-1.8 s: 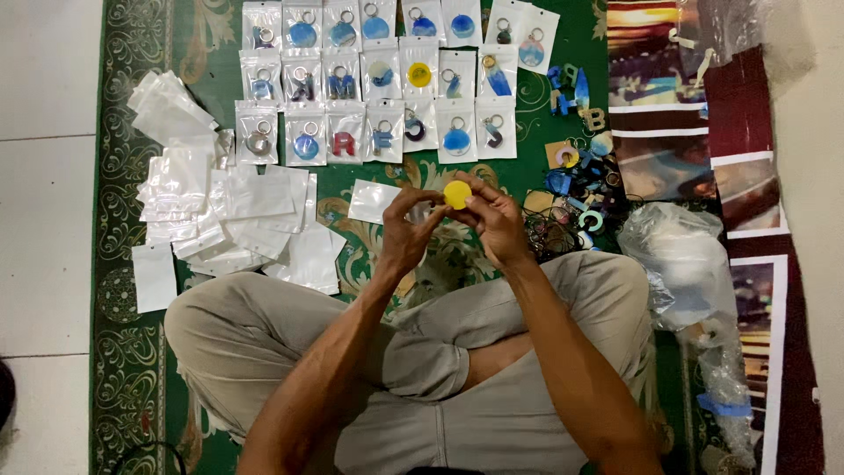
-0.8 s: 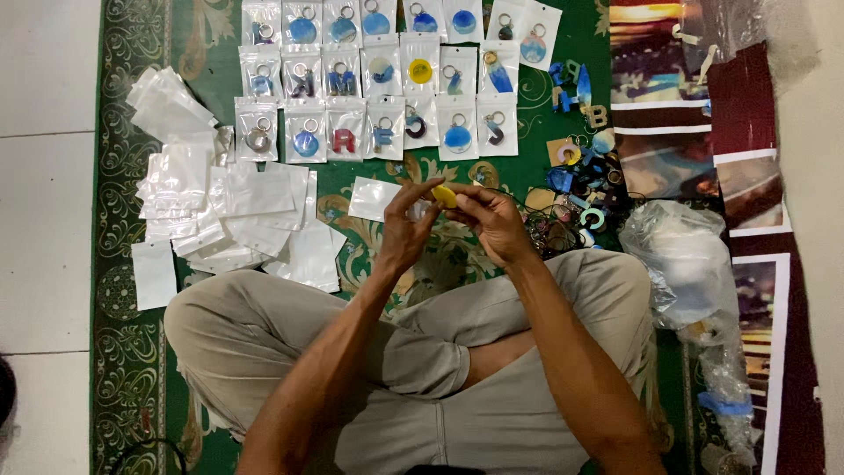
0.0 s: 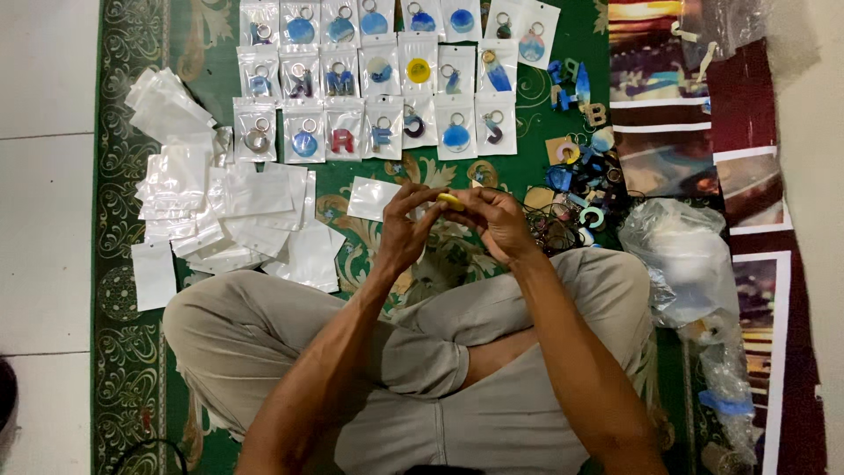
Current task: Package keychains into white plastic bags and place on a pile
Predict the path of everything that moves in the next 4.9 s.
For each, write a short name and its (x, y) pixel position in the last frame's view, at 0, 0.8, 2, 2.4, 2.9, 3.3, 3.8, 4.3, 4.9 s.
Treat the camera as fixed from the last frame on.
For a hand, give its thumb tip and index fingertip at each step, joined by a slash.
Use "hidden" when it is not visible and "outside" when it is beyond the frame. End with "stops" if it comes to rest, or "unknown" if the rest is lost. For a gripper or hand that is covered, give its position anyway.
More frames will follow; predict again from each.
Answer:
yellow round pendant: (448, 199) (446, 199) (447, 191) (451, 194) (443, 205) (437, 214) (439, 202) (434, 205) (431, 201)
white plastic zip bag: (419, 215) (415, 212) (417, 218) (416, 213) (389, 221) (442, 215) (432, 200) stops
left hand: (443, 201)/(446, 190) (439, 194)/(440, 192) (437, 196)/(441, 195) (455, 211)/(418, 157) (450, 225)/(448, 168) (471, 253)/(448, 168) (427, 191)/(426, 193) (441, 207)/(429, 203) (445, 209)/(432, 203)
right hand: (462, 191)/(456, 200) (454, 203)/(449, 193) (461, 191)/(455, 194) (461, 194)/(465, 191) (439, 215)/(441, 215) (444, 220)/(452, 211) (447, 202)/(448, 192) (440, 212)/(448, 202) (446, 204)/(449, 200)

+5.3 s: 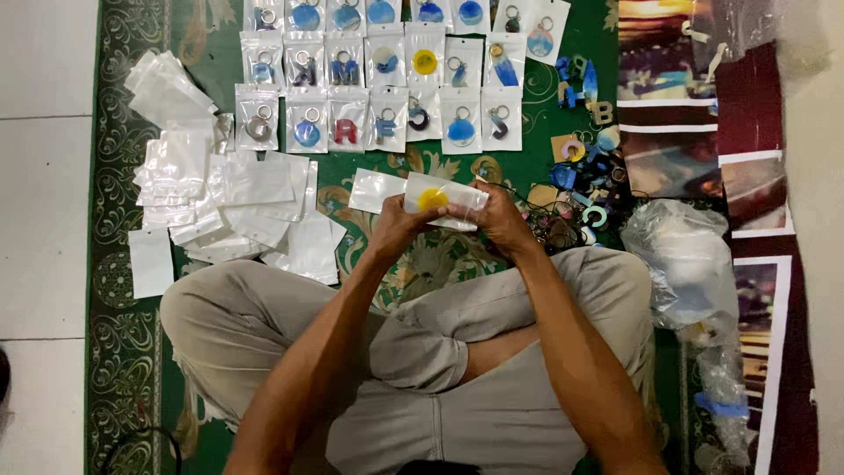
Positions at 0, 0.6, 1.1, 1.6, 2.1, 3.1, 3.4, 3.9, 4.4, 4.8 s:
yellow round pendant: (433, 202) (416, 191) (449, 223) (447, 230) (448, 232) (445, 226) (442, 223) (547, 129) (545, 97) (534, 94)
white plastic zip bag: (444, 202) (427, 185) (450, 211) (447, 217) (447, 219) (444, 214) (438, 210) (551, 114) (546, 84) (539, 85)
left hand: (448, 210)/(435, 205) (430, 189)/(423, 188) (448, 202)/(451, 184) (441, 194)/(442, 199) (440, 198)/(442, 204) (432, 183)/(440, 196) (433, 189)/(434, 189) (391, 193)/(365, 167) (383, 214)/(357, 175) (366, 208)/(346, 181)
right hand: (441, 208)/(452, 202) (451, 197)/(457, 198) (461, 191)/(470, 192) (455, 192)/(465, 199) (444, 199)/(453, 202) (447, 183)/(462, 202) (442, 188)/(447, 192) (557, 128)/(562, 125) (558, 95)/(563, 88) (487, 135)/(483, 134)

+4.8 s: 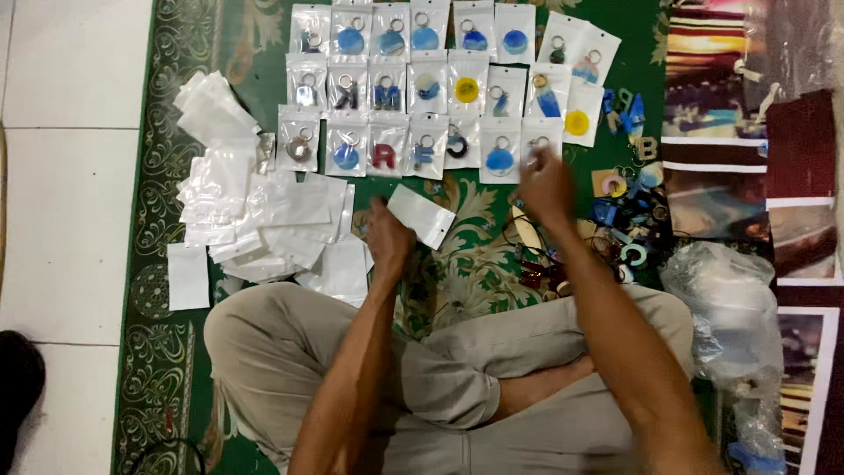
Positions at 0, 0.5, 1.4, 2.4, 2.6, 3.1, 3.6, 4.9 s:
white plastic zip bag: (421, 215) (447, 214) (468, 261) (469, 249) (475, 251) (458, 254) (442, 247) (458, 246)
left hand: (401, 229)/(382, 201) (444, 228)/(440, 233) (465, 254)/(461, 257) (479, 274)/(471, 279) (482, 274)/(480, 279) (472, 236)/(429, 212) (461, 251)/(423, 219) (473, 242)/(445, 200)
right hand: (530, 165)/(525, 163) (483, 218)/(477, 218) (473, 249)/(479, 258) (475, 258)/(471, 238) (478, 258)/(473, 234) (451, 255)/(462, 249) (453, 261)/(458, 255) (476, 243)/(462, 240)

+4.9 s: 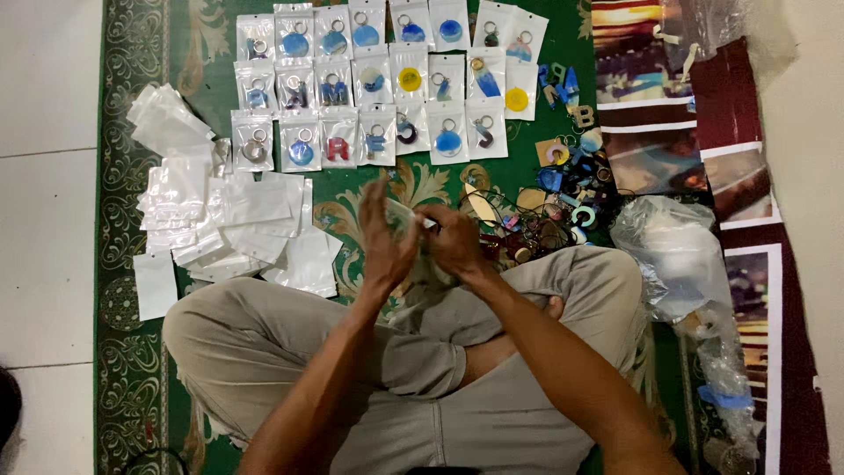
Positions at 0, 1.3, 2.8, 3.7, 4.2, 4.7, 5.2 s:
white plastic zip bag: (406, 219) (434, 243) (498, 195) (411, 250) (420, 260) stops
yellow and lilac ring-shaped keychain: (558, 153) (558, 153) (547, 154) (432, 220) (440, 221) (436, 217) (430, 212)
left hand: (416, 210)/(384, 174) (440, 255)/(435, 223) (531, 160)/(524, 155) (426, 231)/(422, 212) (428, 224)/(428, 225) (428, 227)/(427, 224) (420, 219)/(422, 221)
right hand: (425, 216)/(412, 214) (429, 228)/(423, 222) (536, 161)/(545, 141) (447, 214)/(442, 213) (450, 205)/(451, 215) (453, 201)/(438, 206) (446, 220)/(437, 197)

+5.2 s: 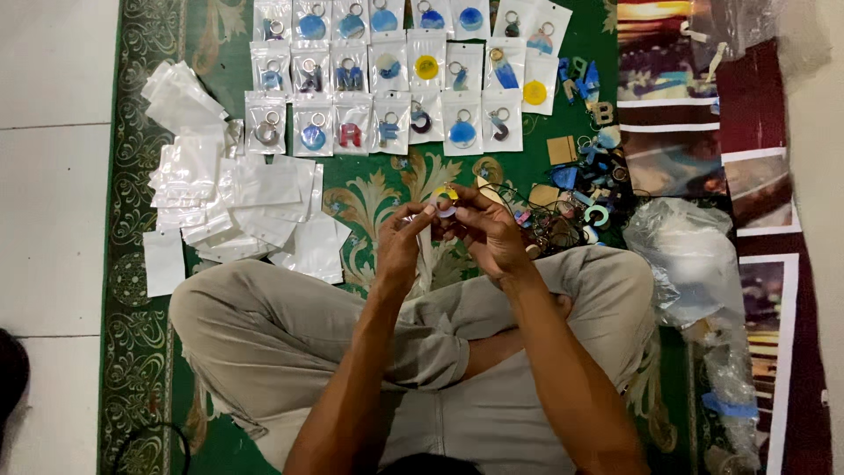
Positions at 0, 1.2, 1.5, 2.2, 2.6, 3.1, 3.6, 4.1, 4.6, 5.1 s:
left hand: (432, 207)/(434, 210) (447, 216)/(445, 213) (462, 222)/(455, 214) (431, 204)/(435, 204) (440, 208)/(438, 205) (423, 202)/(432, 209) (434, 204)/(432, 201) (431, 203)/(432, 201) (441, 213)/(445, 208) (444, 212)/(445, 205)
right hand: (459, 210)/(450, 186) (462, 201)/(455, 196) (456, 204)/(460, 197) (454, 209)/(451, 191) (455, 208)/(455, 197) (456, 205)/(454, 201) (453, 207)/(452, 203) (452, 203)/(446, 215) stops

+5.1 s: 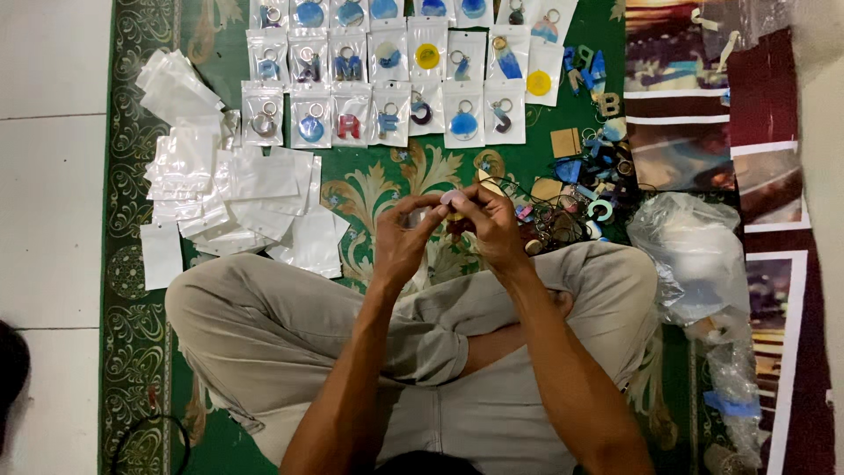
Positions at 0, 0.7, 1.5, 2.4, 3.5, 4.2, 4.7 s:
left hand: (444, 205)/(445, 198) (427, 199)/(429, 193) (450, 211)/(447, 198) (443, 206)/(439, 194) (441, 206)/(439, 196) (444, 212)/(437, 193) (450, 218)/(438, 188)
right hand: (456, 195)/(449, 207) (447, 207)/(445, 204) (451, 199)/(447, 210) (438, 213)/(442, 216) (438, 216)/(439, 209) (437, 215)/(438, 213) (450, 200)/(449, 213)

